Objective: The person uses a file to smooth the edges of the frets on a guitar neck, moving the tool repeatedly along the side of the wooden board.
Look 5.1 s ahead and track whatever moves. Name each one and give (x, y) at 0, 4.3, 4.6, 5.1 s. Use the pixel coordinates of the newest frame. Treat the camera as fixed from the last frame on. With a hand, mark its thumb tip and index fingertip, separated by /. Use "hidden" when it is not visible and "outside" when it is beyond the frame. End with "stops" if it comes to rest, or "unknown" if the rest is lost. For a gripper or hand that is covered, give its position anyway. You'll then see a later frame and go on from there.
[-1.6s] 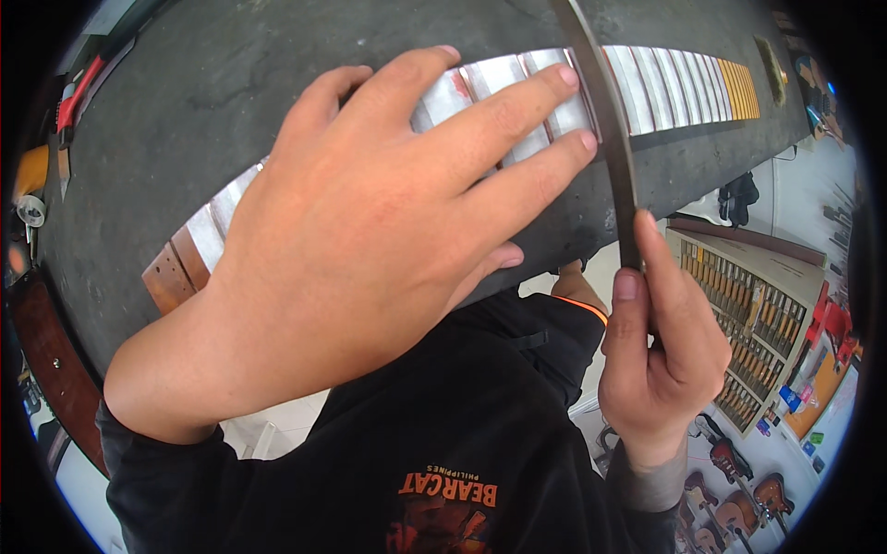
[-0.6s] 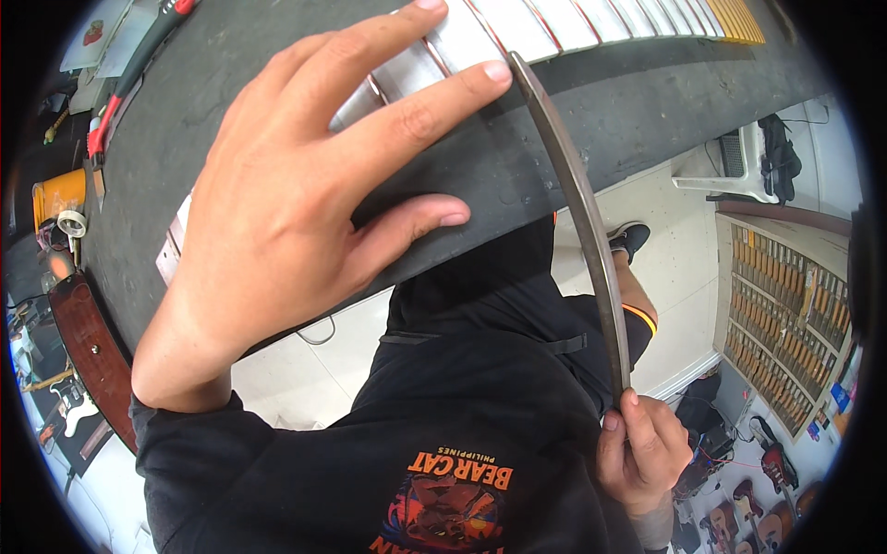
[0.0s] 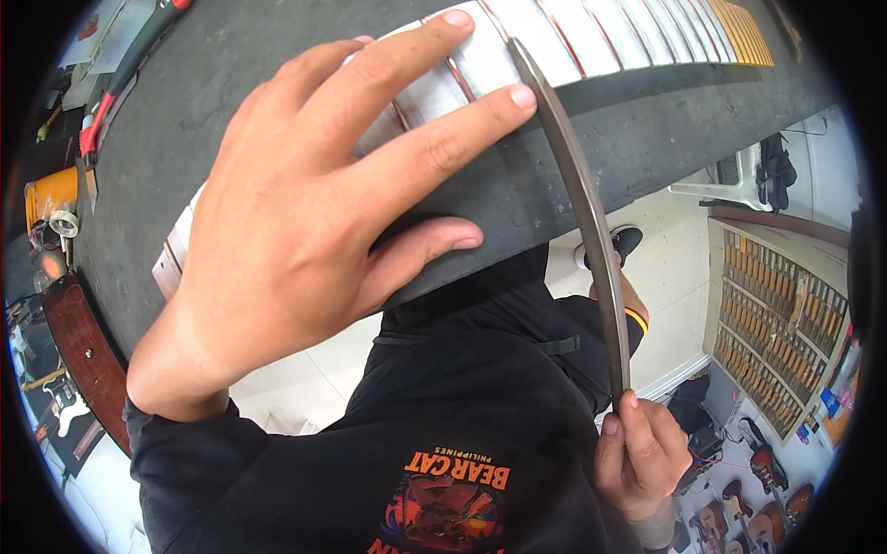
long metal file: (593, 224) (575, 150) (534, 64) (608, 223)
left hand: (413, 210)/(499, 119) (409, 203)/(486, 103) (409, 201)/(481, 104) unknown
right hand: (609, 414)/(624, 387) (606, 335)/(619, 279) (595, 162)/(576, 71) (619, 417)/(633, 391)

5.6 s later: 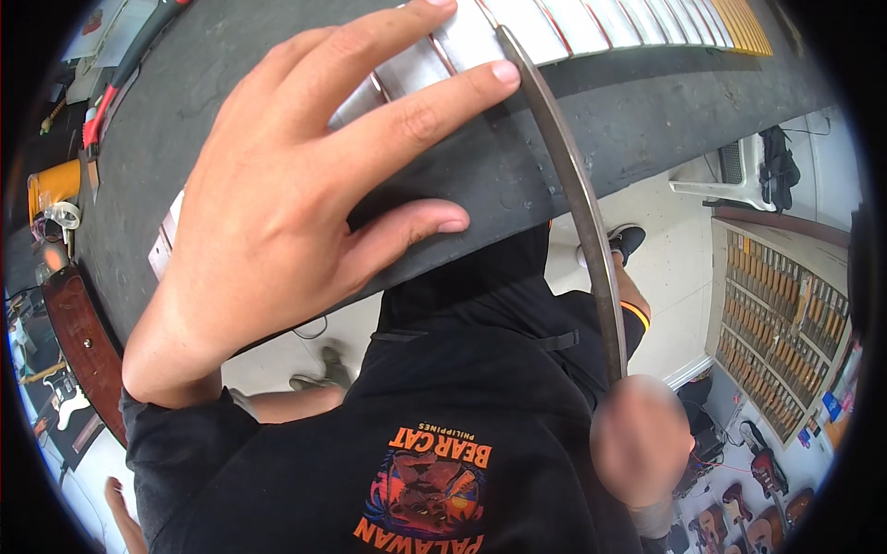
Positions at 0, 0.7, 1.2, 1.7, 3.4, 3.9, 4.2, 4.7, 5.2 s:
long metal file: (585, 208) (522, 59) (627, 165) (584, 210) (583, 205) (573, 180) (513, 51) (602, 169) (600, 239)
guitar neck with taped fretboard: (443, 51) (446, 54) (451, 53) hidden hidden hidden hidden (451, 59) (453, 69)
left hand: (425, 215)/(507, 99) (396, 193)/(468, 86) (391, 185)/(465, 89) unknown
right hand: (610, 404)/(621, 374) (597, 199)/(573, 105) (630, 383)/(644, 348) (606, 402)/(619, 374) (610, 404)/(621, 374) (599, 381)/(609, 345) (565, 179)/(533, 90) (627, 398)/(644, 352) (619, 435)/(630, 406)

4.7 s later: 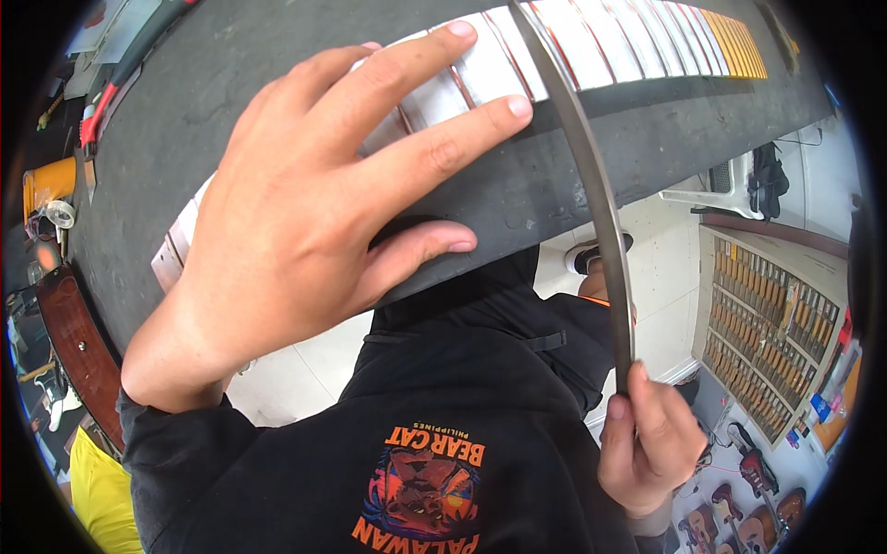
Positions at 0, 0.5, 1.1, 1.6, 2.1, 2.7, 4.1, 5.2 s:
long metal file: (596, 187) (592, 251) (601, 253) (562, 126) (599, 209) (602, 218) (601, 214) (552, 162)
guitar neck with taped fretboard: (464, 83) (465, 93) (479, 97) (473, 95) (475, 95) (478, 92) (453, 74) (447, 72)
left hand: (403, 208)/(488, 125) (416, 242)/(504, 126) (411, 188)/(492, 119) (406, 193)/(484, 109) (453, 261)/(522, 126) (451, 261)/(522, 120) (427, 236)/(505, 116) (367, 203)/(438, 105)
right hand: (616, 399)/(632, 358) (609, 434)/(620, 408) (612, 433)/(621, 408) (603, 320)/(603, 232) (606, 412)/(614, 382) (605, 419)/(614, 389) (613, 409)/(627, 377) (592, 338)/(597, 282)

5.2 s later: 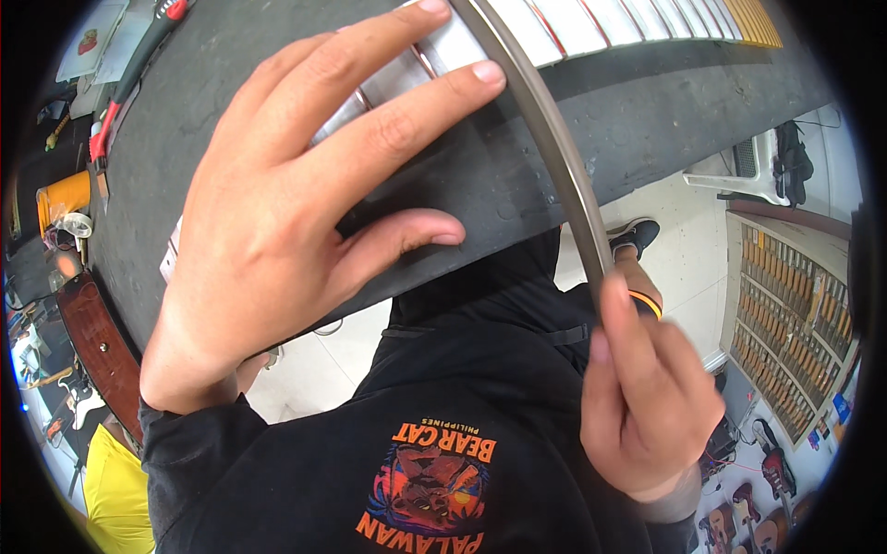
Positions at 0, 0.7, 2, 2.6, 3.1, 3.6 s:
long metal file: (553, 143) (526, 93) (581, 210) (517, 71) (542, 131) (602, 115)
left hand: (361, 198)/(421, 91) (395, 202)/(445, 82) (417, 215)/(486, 93) (402, 207)/(459, 90) (401, 210)/(453, 88) (390, 199)/(449, 90)
right hand: (605, 338)/(605, 277) (603, 279)/(594, 197) (610, 414)/(621, 387) (589, 259)/(576, 174) (600, 335)/(599, 268) (638, 300)/(648, 227)

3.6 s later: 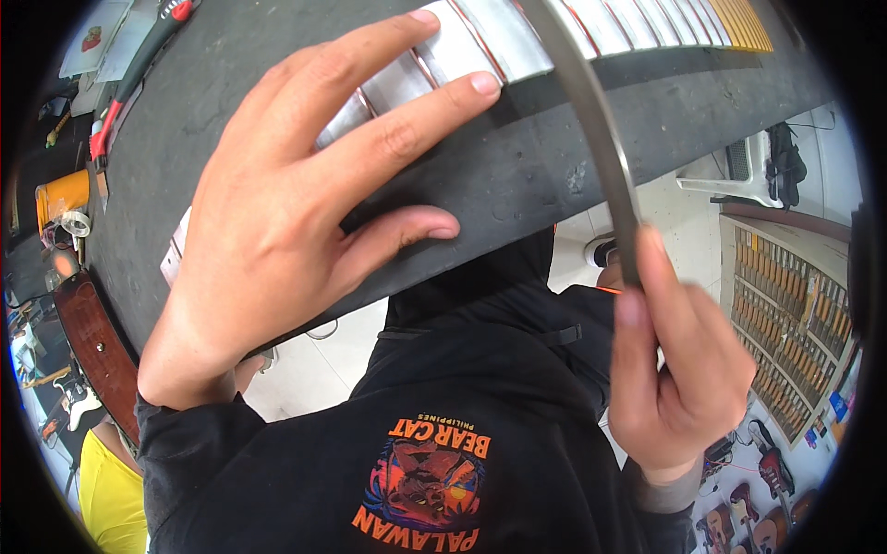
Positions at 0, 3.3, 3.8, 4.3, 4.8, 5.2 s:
long metal file: (596, 122) (579, 199) (587, 211) (567, 145) (577, 76) (608, 177)
right hand: (630, 298)/(639, 227) (606, 394)/(614, 369) (609, 404)/(617, 379) (605, 358)/(610, 310) (627, 243)/(626, 160) (623, 391)/(631, 358)

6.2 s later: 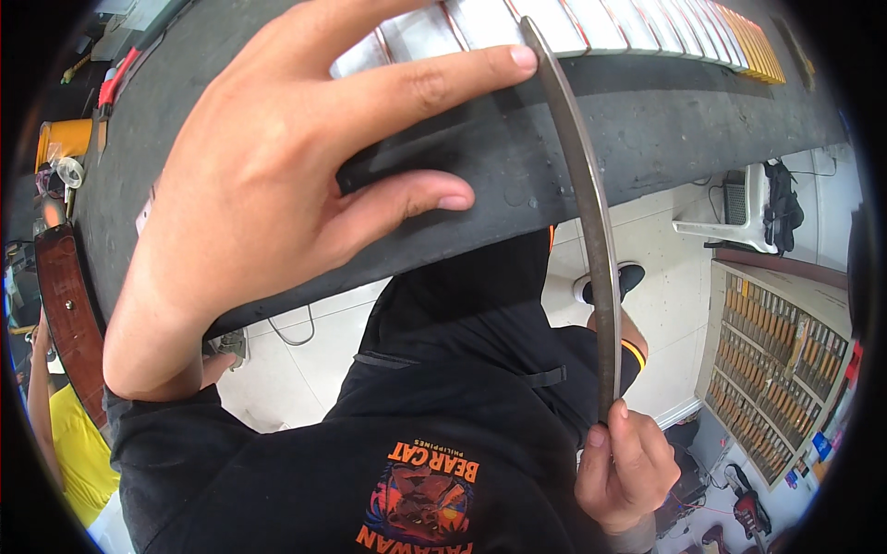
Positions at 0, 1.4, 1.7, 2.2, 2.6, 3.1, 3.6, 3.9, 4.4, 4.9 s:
long metal file: (593, 211) (627, 240) (611, 256) (609, 225) (576, 105) (565, 109) (644, 204) (620, 222) (648, 220) (681, 237)
guitar neck with taped fretboard: (457, 28) (469, 39) (467, 48) (471, 46) (477, 46) (464, 44) (457, 32) (459, 31) (420, 53) (422, 55)
left hand: (426, 191)/(516, 84) (410, 200)/(514, 85) (407, 208)/(516, 92) (412, 212)/(519, 87) (418, 226)/(511, 87) (410, 224)/(506, 84) (410, 203)/(502, 79) (410, 166)/(476, 8) (229, 257)/(195, 117) (225, 247)/(198, 137)
right hand: (603, 430)/(616, 395) (611, 443)/(630, 415) (605, 448)/(618, 423) (611, 441)/(623, 410) (612, 353)/(625, 259) (612, 342)/(618, 248) (647, 441)/(663, 379) (644, 435)/(641, 374) (650, 446)/(653, 385) (648, 462)/(656, 407)

